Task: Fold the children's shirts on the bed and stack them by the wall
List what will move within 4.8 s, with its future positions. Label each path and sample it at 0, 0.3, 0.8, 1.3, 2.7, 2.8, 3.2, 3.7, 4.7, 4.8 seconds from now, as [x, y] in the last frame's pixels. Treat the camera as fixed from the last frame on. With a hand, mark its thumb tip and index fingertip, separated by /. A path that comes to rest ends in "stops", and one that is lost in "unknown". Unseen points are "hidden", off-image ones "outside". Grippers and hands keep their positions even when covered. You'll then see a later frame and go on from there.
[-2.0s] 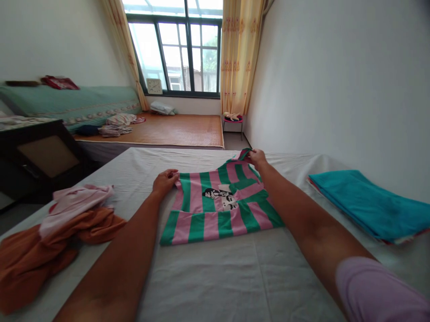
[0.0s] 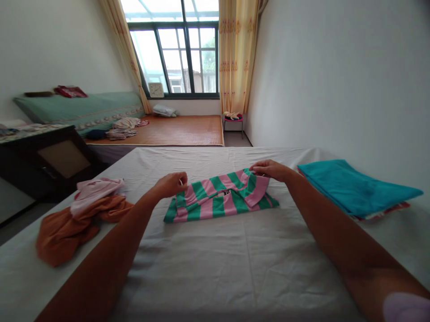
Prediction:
left hand: [185, 186]/[185, 187] [202, 197]/[196, 194] [188, 191]/[188, 187] [180, 186]/[179, 186] [205, 219]/[204, 222] [207, 212]/[207, 213] [205, 199]/[206, 191] [177, 173]/[178, 171] [180, 171]/[177, 165] [181, 171]/[178, 167]
right hand: [252, 169]/[250, 170] [251, 148]/[252, 139] [255, 190]/[256, 180] [260, 190]/[256, 182] [255, 205]/[248, 202] [250, 207]/[242, 198] [250, 204]/[243, 193] [250, 205]/[242, 194] [235, 157]/[239, 152] [236, 155]/[238, 153]

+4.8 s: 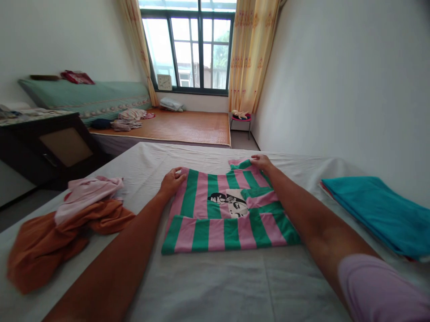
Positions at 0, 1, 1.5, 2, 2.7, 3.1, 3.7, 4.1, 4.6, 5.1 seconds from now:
green and pink striped shirt: [225, 208] [228, 211] [235, 216] [235, 221] [229, 215] [236, 213] stops
left hand: [189, 175]/[186, 169] [193, 194]/[195, 191] [186, 197]/[187, 196] [175, 204]/[183, 205] [193, 190]/[196, 182] [213, 209]/[210, 195] [212, 209]/[210, 195] [210, 207]/[210, 194] [183, 193]/[181, 183] [186, 203]/[176, 212]
right hand: [250, 161]/[252, 158] [255, 177]/[259, 178] [289, 181]/[284, 176] [279, 208]/[271, 206] [257, 217]/[248, 203] [280, 196]/[276, 196] [279, 187]/[272, 184] [273, 193]/[265, 184] [276, 198]/[272, 188] [286, 195]/[281, 188]

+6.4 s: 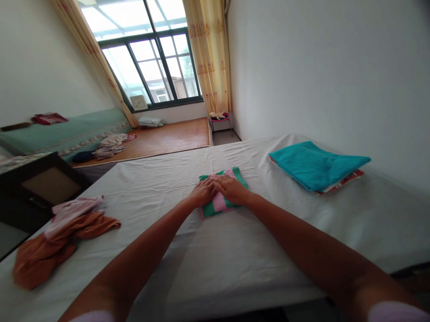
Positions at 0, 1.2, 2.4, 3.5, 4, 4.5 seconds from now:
green and pink striped shirt: [222, 195] [221, 192] [218, 183] [310, 162] stops
pink shirt with red collar: [73, 214] [73, 214] [73, 214] [73, 214] [73, 214] [84, 210]
left hand: [216, 186]/[218, 180] [204, 185]/[206, 178] [201, 185]/[204, 179] [203, 188]/[205, 180] [145, 214]/[153, 208] [82, 201]/[74, 210]
right hand: [218, 183]/[212, 177] [223, 189]/[224, 179] [228, 178]/[225, 170] [259, 172]/[254, 161] [216, 196]/[210, 190] [218, 197]/[211, 191]

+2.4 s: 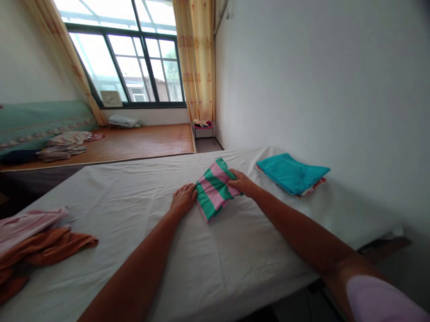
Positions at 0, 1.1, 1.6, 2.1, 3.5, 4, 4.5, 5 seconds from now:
green and pink striped shirt: [216, 189] [292, 170] stops
pink shirt with red collar: [27, 227] [27, 227] [27, 227] [40, 226] [203, 192] [209, 190] [204, 187] [197, 206]
left hand: [196, 192]/[198, 186] [198, 195]/[199, 187] [135, 225]/[143, 218] [51, 212]/[38, 225] [167, 203]/[167, 203] [169, 217]/[170, 213] [145, 184]/[143, 183] [172, 221]/[177, 216]
right hand: [228, 183]/[224, 177] [250, 179]/[246, 169] [213, 203]/[205, 197] [214, 203]/[206, 197] [235, 175]/[235, 175] [244, 166]/[244, 167] [251, 161]/[247, 155] [233, 186]/[237, 173]

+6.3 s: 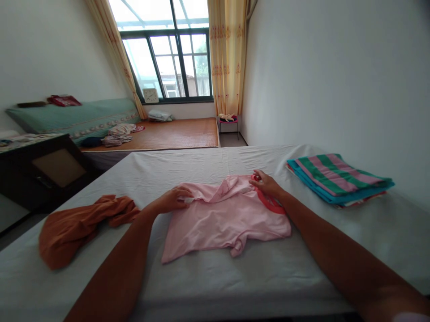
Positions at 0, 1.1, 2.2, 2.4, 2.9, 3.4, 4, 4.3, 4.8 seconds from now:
pink shirt with red collar: [225, 217] [224, 213] [224, 194] [229, 197] [232, 185] [232, 187] [230, 189] [224, 189] [226, 189]
left hand: [189, 206]/[194, 199] [208, 186]/[211, 186] [188, 227]/[193, 226] [180, 227]/[187, 226] [194, 184]/[190, 180] [188, 202]/[192, 201] [193, 193]/[194, 193] [189, 191]/[193, 187] [216, 213]/[223, 200]
right hand: [251, 182]/[251, 174] [250, 166]/[247, 167] [267, 204]/[263, 204] [284, 215]/[278, 215] [270, 178]/[265, 181] [274, 186]/[269, 188] [269, 182]/[269, 185] [257, 194]/[251, 190] [248, 199]/[240, 190]

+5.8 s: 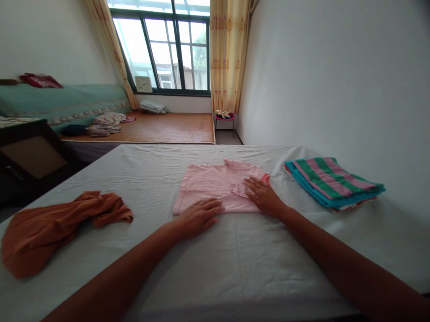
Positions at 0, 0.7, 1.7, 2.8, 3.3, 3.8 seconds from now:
right hand: [248, 194]/[242, 183] [217, 174]/[217, 167] [225, 177]/[222, 178] [231, 184]/[227, 178] [244, 176]/[242, 170] [244, 175]/[241, 169]

